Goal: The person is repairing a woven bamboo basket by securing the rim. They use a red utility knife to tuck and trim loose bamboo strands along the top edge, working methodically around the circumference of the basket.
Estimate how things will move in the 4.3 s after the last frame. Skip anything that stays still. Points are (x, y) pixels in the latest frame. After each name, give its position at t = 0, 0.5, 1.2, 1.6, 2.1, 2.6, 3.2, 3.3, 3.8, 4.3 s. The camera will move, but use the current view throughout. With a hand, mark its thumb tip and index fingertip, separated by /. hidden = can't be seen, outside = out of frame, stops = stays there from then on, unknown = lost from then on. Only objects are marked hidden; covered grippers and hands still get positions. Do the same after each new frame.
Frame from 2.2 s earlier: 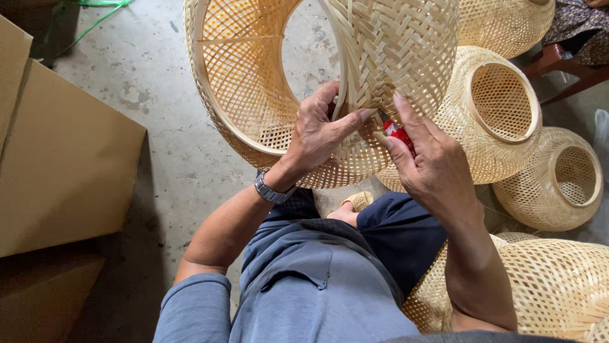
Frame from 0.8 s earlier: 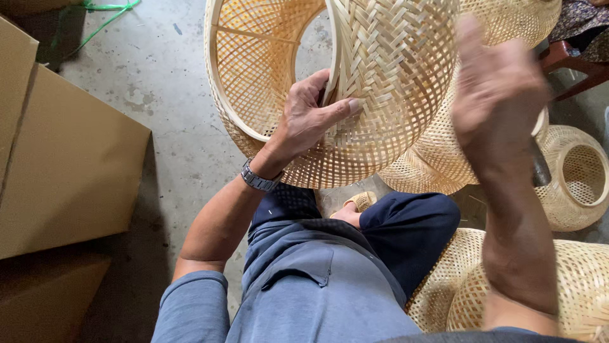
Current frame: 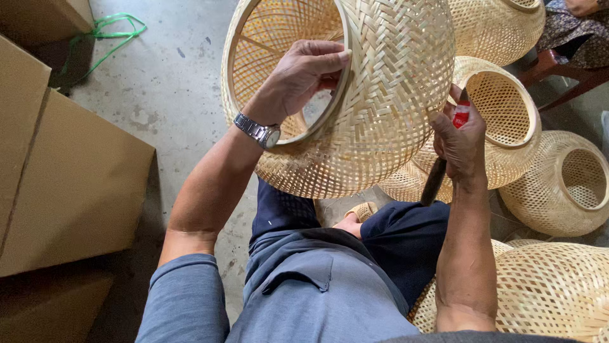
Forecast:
large woven bamboo basket: (340, 84) (338, 79) (328, 76) stops
red knife with long dark handle: (457, 124) (443, 138) (410, 149) (390, 138) (404, 135) (386, 142) (401, 147) (400, 147) (472, 116) (432, 149)
left hand: (344, 53)/(353, 59) (353, 74)/(362, 71) (349, 77)/(367, 70) (349, 78)/(368, 71) (349, 78)/(368, 75) (349, 78)/(367, 74) (349, 77)/(366, 71) (349, 77)/(366, 68) (341, 78)/(360, 73) (336, 70)/(351, 46)
right hand: (435, 115)/(443, 83) (426, 132)/(439, 97) (400, 147)/(417, 113) (377, 147)/(391, 99) (381, 142)/(376, 110) (374, 148)/(387, 100) (369, 140)/(372, 106) (370, 139)/(370, 106) (462, 103)/(495, 79) (424, 129)/(417, 140)

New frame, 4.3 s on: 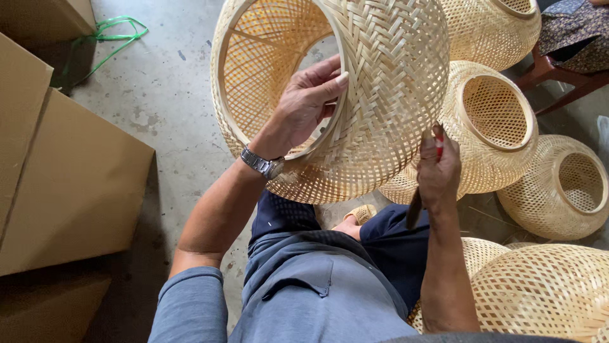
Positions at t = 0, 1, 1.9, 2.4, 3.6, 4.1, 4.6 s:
red knife with long dark handle: (436, 154) (438, 145) (400, 132) (405, 137) (413, 125) (404, 136) (394, 134)
left hand: (342, 77)/(356, 53) (357, 105)/(363, 92) (358, 111)/(363, 90) (352, 117)/(356, 100) (358, 130)/(358, 107) (354, 129)/(354, 112) (359, 134)/(363, 109)
right hand: (428, 135)/(420, 146) (428, 144)/(437, 122) (383, 136)/(397, 91) (398, 148)/(405, 127) (410, 128)/(419, 130) (403, 146)/(409, 126) (374, 151)/(372, 127)

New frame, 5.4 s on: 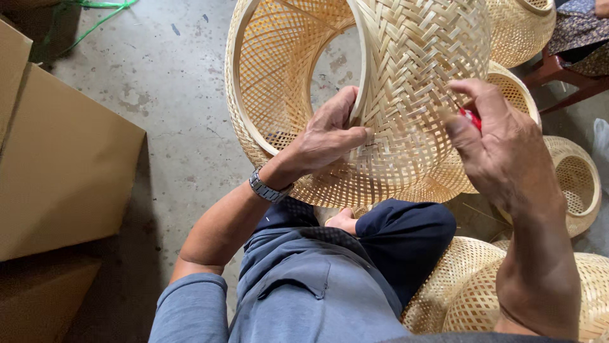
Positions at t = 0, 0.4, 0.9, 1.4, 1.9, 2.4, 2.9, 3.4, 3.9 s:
red knife with long dark handle: (473, 121) (446, 134) (428, 143) (422, 139) (417, 137) (425, 129) (422, 125) (499, 126) (495, 132)
left hand: (369, 131)/(375, 108) (378, 129)/(380, 104) (382, 132)/(377, 114) (381, 132)/(378, 112) (380, 133)/(375, 117) (379, 129)/(374, 106) (377, 125)/(374, 106) (369, 119)/(377, 96) (358, 34)/(386, 40)
right hand: (448, 114)/(455, 90) (433, 143)/(438, 104) (415, 153)/(428, 132) (412, 152)/(435, 144) (411, 149)/(429, 142) (431, 133)/(424, 116) (418, 137)/(434, 133) (470, 130)/(503, 78) (461, 129)/(496, 80)

